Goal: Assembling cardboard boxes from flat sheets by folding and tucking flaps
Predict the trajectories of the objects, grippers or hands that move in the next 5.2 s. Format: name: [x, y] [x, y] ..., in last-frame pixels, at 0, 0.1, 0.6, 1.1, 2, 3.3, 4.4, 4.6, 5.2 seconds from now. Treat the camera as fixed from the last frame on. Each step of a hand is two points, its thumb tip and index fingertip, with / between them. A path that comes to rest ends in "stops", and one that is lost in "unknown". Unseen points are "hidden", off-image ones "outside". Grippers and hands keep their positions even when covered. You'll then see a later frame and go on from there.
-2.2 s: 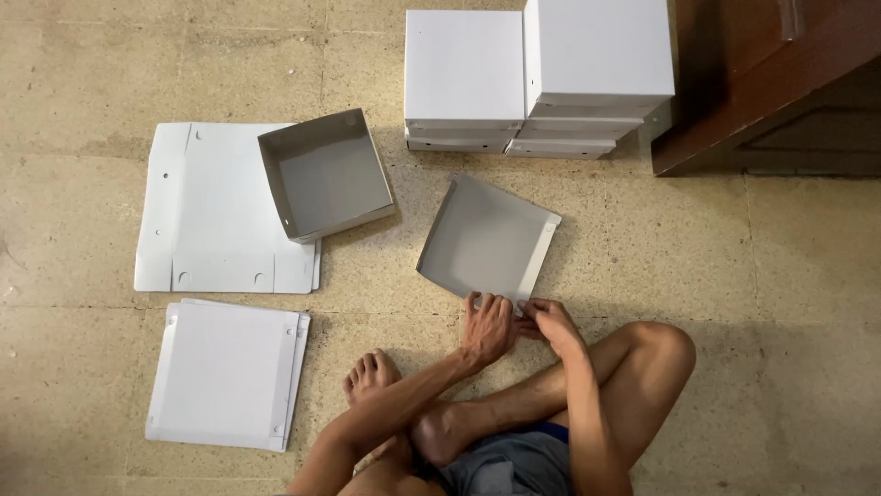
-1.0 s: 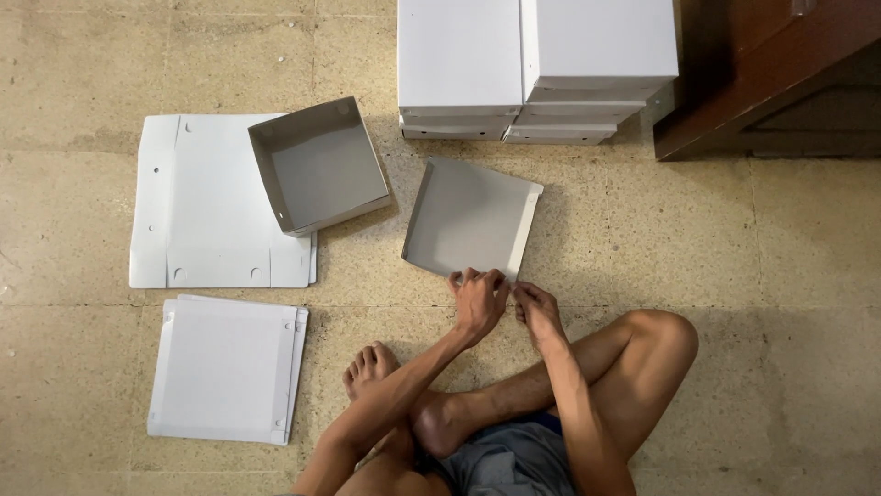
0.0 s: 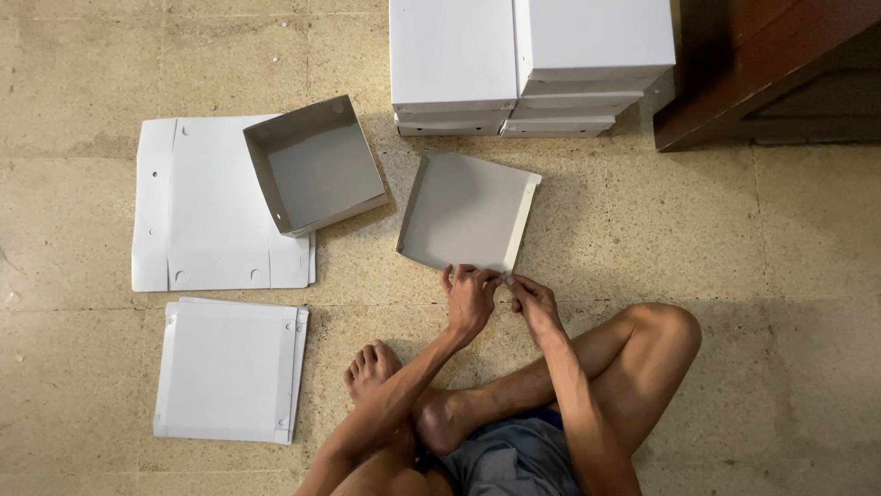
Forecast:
shallow grey cardboard box lid: [468, 216] [467, 215] [467, 215] [464, 216] [460, 215] [454, 213] [449, 209] [447, 210] [452, 225]
left hand: [501, 281]/[498, 278] [499, 278]/[498, 277] [499, 281]/[498, 280] [495, 278]/[496, 278] [492, 280]/[493, 276] [486, 278]/[490, 278] [481, 278]/[484, 274] [477, 278]/[480, 273] [491, 292]/[496, 279]
right hand: [509, 280]/[505, 279] [510, 279]/[505, 278] [505, 278]/[503, 276] [500, 279]/[498, 282] [497, 281]/[497, 283] [494, 274]/[495, 279] [491, 276]/[481, 276] [489, 282]/[479, 275] [499, 280]/[499, 287]

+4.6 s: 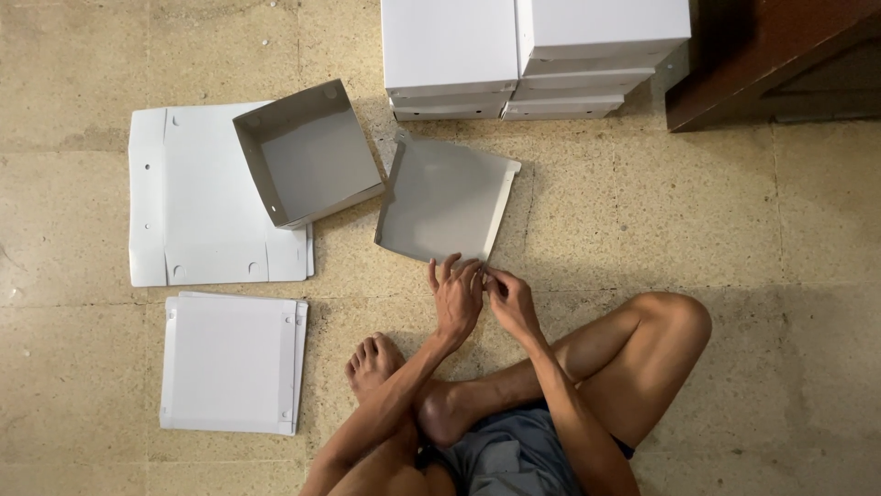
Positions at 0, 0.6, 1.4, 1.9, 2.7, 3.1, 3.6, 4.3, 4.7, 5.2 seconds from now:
shallow grey cardboard box lid: [446, 203] [452, 217] [467, 242] [464, 254] [466, 262] [465, 264] [471, 261] stops
left hand: [479, 273]/[481, 266] [493, 286]/[498, 273] [411, 290]/[407, 285] [414, 304]/[406, 303] [414, 313]/[408, 328] [416, 316]/[409, 330] [424, 321]/[399, 289] [420, 308]/[415, 293] [418, 311]/[418, 294] [447, 249]/[449, 235]
right hand: [490, 277]/[481, 269] [500, 275]/[501, 281] [512, 298]/[518, 310] [514, 305]/[521, 320] [513, 315]/[521, 330] [515, 312]/[522, 330] [502, 334]/[529, 327] [499, 319]/[518, 320] [501, 318]/[522, 318] [536, 251]/[545, 256]

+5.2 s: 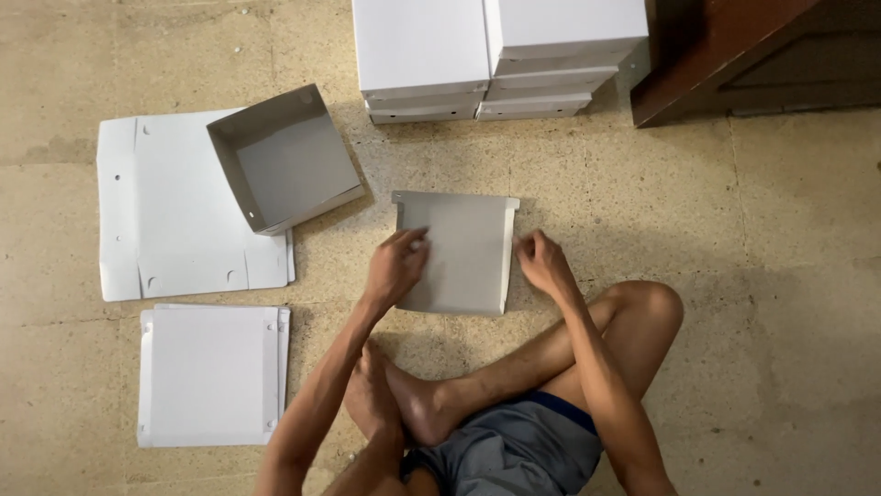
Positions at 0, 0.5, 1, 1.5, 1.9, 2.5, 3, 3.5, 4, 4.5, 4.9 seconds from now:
shallow grey cardboard box lid: [454, 254] [446, 255] [445, 256] [443, 252] [432, 257] [431, 258] stops
left hand: [426, 246]/[427, 233] [499, 202]/[511, 199] [494, 199]/[499, 196] [498, 203]/[498, 200] [484, 221]/[485, 214] [484, 220]/[486, 214] [481, 220]/[485, 216] [479, 221]/[479, 221] stops
right hand: [513, 244]/[523, 250] [510, 214]/[508, 220] [507, 215]/[506, 219] [506, 211]/[503, 218] [495, 213]/[490, 219] [492, 214]/[487, 219] [491, 213]/[485, 218] [493, 215]/[487, 230] stops

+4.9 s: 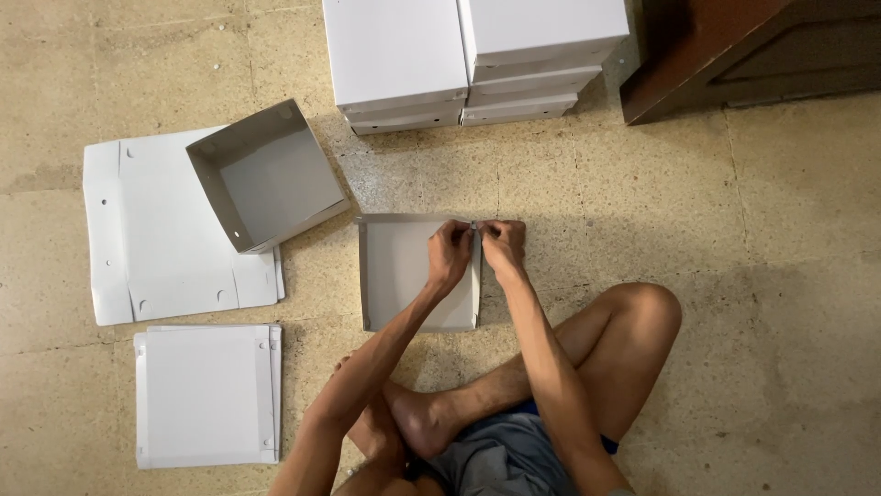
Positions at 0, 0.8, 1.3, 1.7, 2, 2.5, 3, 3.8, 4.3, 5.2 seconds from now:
shallow grey cardboard box lid: [420, 273] [424, 275] [428, 273] [433, 274] [435, 277] [442, 287] [442, 262] [432, 266] [442, 256] [430, 255]
left hand: [470, 233]/[472, 232] [476, 236]/[478, 230] [447, 253]/[452, 240] [365, 271]/[355, 263] [382, 276]/[372, 268] [379, 268]/[366, 251] [396, 310]/[371, 292] [388, 335]/[386, 323] [386, 310]/[360, 295] [395, 294]/[369, 278]
right hand: [484, 224]/[477, 235] [481, 237]/[475, 230] [477, 227]/[486, 233] [480, 228]/[483, 237] [480, 229]/[486, 241] [504, 282]/[508, 298] [512, 308]/[516, 304] [489, 318]/[486, 305] [460, 336]/[465, 323] [511, 266]/[515, 258]

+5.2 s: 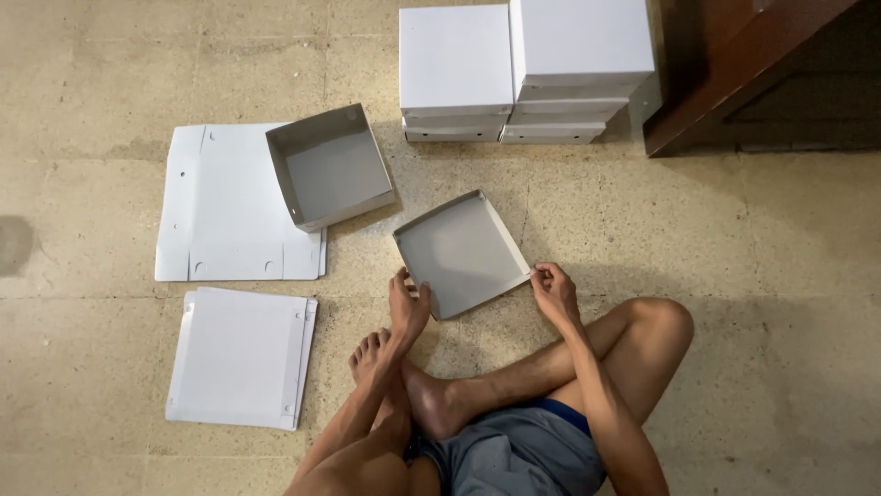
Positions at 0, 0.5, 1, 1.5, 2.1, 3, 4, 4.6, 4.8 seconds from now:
shallow grey cardboard box lid: [461, 255] [464, 257] [464, 258] [463, 255] [464, 251] [457, 245] [458, 233] [451, 229] [450, 227]
left hand: [426, 284]/[403, 269] [403, 231]/[400, 231] [412, 220]/[410, 221] [417, 212]/[416, 216] [420, 214]/[424, 205] [503, 305]/[493, 308] [486, 285]/[484, 293] [477, 288]/[477, 286] [476, 287]/[476, 286]
right hand: [532, 273]/[535, 269] [518, 280]/[524, 276] [517, 287]/[518, 297] [511, 292]/[515, 299] [507, 296]/[512, 299] [501, 287]/[503, 306] [497, 292]/[494, 302] [492, 290]/[488, 292] [489, 288]/[485, 290]

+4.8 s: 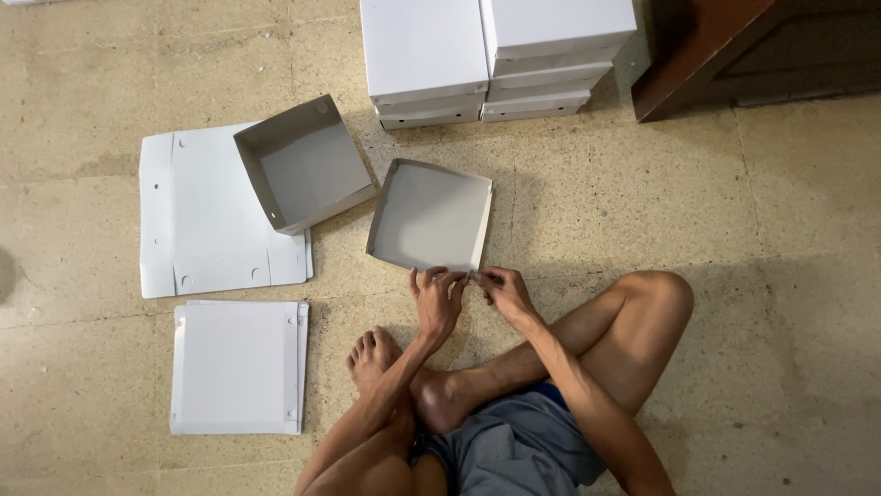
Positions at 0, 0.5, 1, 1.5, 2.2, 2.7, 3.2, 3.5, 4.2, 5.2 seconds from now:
left hand: [463, 279]/[464, 277] [460, 278]/[461, 277] [460, 278]/[459, 278] [460, 279]/[459, 277] [454, 280]/[460, 276] [457, 279]/[460, 276] [458, 277]/[463, 276] [458, 276]/[460, 278] [463, 278]/[464, 278] [427, 252]/[427, 246]

